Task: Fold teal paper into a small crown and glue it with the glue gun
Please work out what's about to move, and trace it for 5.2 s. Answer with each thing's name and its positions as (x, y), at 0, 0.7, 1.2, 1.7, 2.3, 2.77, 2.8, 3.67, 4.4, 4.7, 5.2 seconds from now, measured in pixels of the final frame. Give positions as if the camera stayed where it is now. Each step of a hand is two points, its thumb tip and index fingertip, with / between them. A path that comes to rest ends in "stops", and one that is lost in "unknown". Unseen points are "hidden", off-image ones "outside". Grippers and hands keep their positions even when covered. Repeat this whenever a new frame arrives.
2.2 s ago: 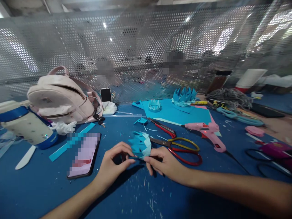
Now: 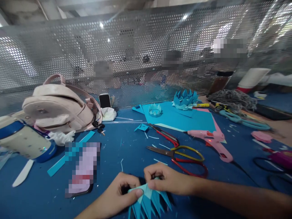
teal paper crown: (149, 201) (149, 204) (144, 176) (140, 173) (138, 169) (138, 168) (138, 169) (138, 178) (135, 177) (136, 178) (139, 183)
left hand: (144, 189)/(132, 200) (144, 193)/(137, 203) (141, 188)/(146, 190) (134, 186)/(142, 189) (141, 180)/(139, 186) (141, 180)/(140, 185) (141, 180)/(141, 185) (140, 208)/(129, 154) (142, 196)/(133, 155) (143, 197)/(135, 158) (145, 205)/(136, 158)
right hand: (148, 188)/(154, 187) (146, 191)/(154, 191) (155, 182)/(150, 182) (154, 178)/(150, 182) (150, 182)/(148, 182) (148, 182)/(146, 182) (148, 182)/(146, 182) (154, 191)/(151, 188) (153, 183)/(149, 179) (154, 170)/(146, 161) (149, 166)/(146, 165)

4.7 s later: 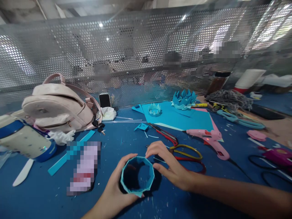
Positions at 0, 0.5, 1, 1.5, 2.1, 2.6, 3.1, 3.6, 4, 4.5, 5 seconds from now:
teal paper crown: (137, 176) (140, 180) (142, 185) (143, 184) (141, 181) (138, 175) (150, 163) (140, 167) (135, 166) (137, 167) (136, 162)
left hand: (144, 194)/(135, 156) (146, 201)/(137, 157) (147, 207)/(142, 165) (144, 204)/(141, 163) (141, 199)/(140, 161) (133, 181)/(129, 148) (133, 170)/(131, 149) (139, 190)/(131, 149) (139, 184)/(125, 146) (135, 181)/(127, 146) (133, 177)/(124, 143)
right hand: (155, 167)/(147, 159) (149, 163)/(147, 163) (147, 170)/(156, 175) (147, 168)/(160, 173) (148, 162)/(152, 169) (148, 165)/(146, 165) (145, 171)/(141, 163) (153, 187)/(144, 191) (158, 164)/(165, 179) (153, 166)/(142, 151) (150, 163)/(140, 150)

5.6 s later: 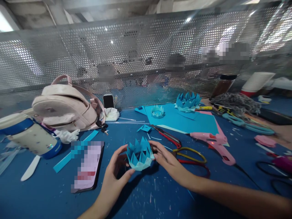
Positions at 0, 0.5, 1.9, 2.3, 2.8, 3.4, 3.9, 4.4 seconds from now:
teal paper crown: (140, 155) (144, 155) (146, 165) (148, 171) (149, 172) (150, 169) (144, 163) (148, 169)
left hand: (133, 166)/(126, 146) (135, 167)/(132, 153) (140, 172)/(143, 172) (144, 177)/(141, 178) (144, 173)/(144, 182) (149, 176)/(143, 183) (148, 190)/(142, 158) (140, 169)/(143, 175)
right hand: (153, 153)/(147, 142) (152, 158)/(147, 141) (148, 179)/(145, 172) (148, 189)/(147, 187) (149, 188)/(147, 190) (155, 186)/(145, 170) (154, 192)/(138, 171) (155, 187)/(138, 180)

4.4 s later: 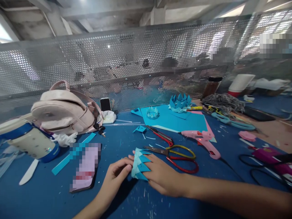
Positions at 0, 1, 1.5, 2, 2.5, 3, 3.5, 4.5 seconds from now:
teal paper crown: (141, 165) (143, 166) (127, 162) (140, 190) (151, 174) (140, 164) (138, 159) (134, 136)
left hand: (133, 164)/(136, 170) (137, 168)/(138, 171) (122, 149)/(117, 166) (131, 158)/(131, 177) (133, 166)/(135, 171) (130, 156)/(132, 158) (127, 153)/(130, 150) (126, 158)/(134, 150)
right hand: (147, 180)/(132, 176) (149, 181)/(136, 179) (153, 163)/(143, 154) (140, 168)/(146, 180) (149, 146)/(161, 168) (146, 146)/(145, 156) (146, 177)/(134, 142) (133, 129)/(132, 130)

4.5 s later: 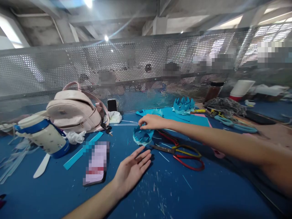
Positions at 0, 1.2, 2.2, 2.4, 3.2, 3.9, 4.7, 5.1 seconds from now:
teal paper crown: (143, 135) (139, 148) (147, 153) (147, 154) (140, 150) (142, 150) (145, 155) (146, 155)
pink glue gun: (216, 150) (216, 150) (216, 150) (216, 150) (181, 153) (175, 152) (175, 158) (175, 157)
left hand: (137, 154)/(143, 148) (145, 156)/(145, 152) (141, 151)/(142, 156) (144, 155)/(145, 157) (142, 158)/(144, 159) (143, 159)/(146, 160) stops
right hand: (141, 129)/(140, 129) (145, 154)/(144, 151) unknown

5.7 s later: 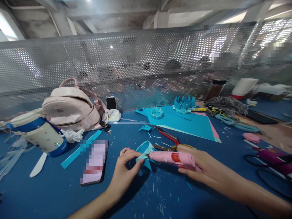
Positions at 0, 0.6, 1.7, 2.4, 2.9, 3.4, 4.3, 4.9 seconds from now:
teal paper crown: (145, 154) (142, 151) (140, 151) (140, 157) (144, 159) stops
pink glue gun: (177, 159) (179, 162) (188, 157) (187, 159) (187, 160) (184, 161) stops
left hand: (143, 158)/(145, 159) (143, 159)/(146, 160) (141, 155)/(141, 158) (137, 153)/(137, 157) (140, 156)/(141, 161) (142, 158)/(143, 164) (143, 160)/(144, 165) (143, 160)/(144, 165)
right hand: (176, 168)/(169, 153) (179, 171)/(176, 165) (186, 166)/(178, 152) unknown

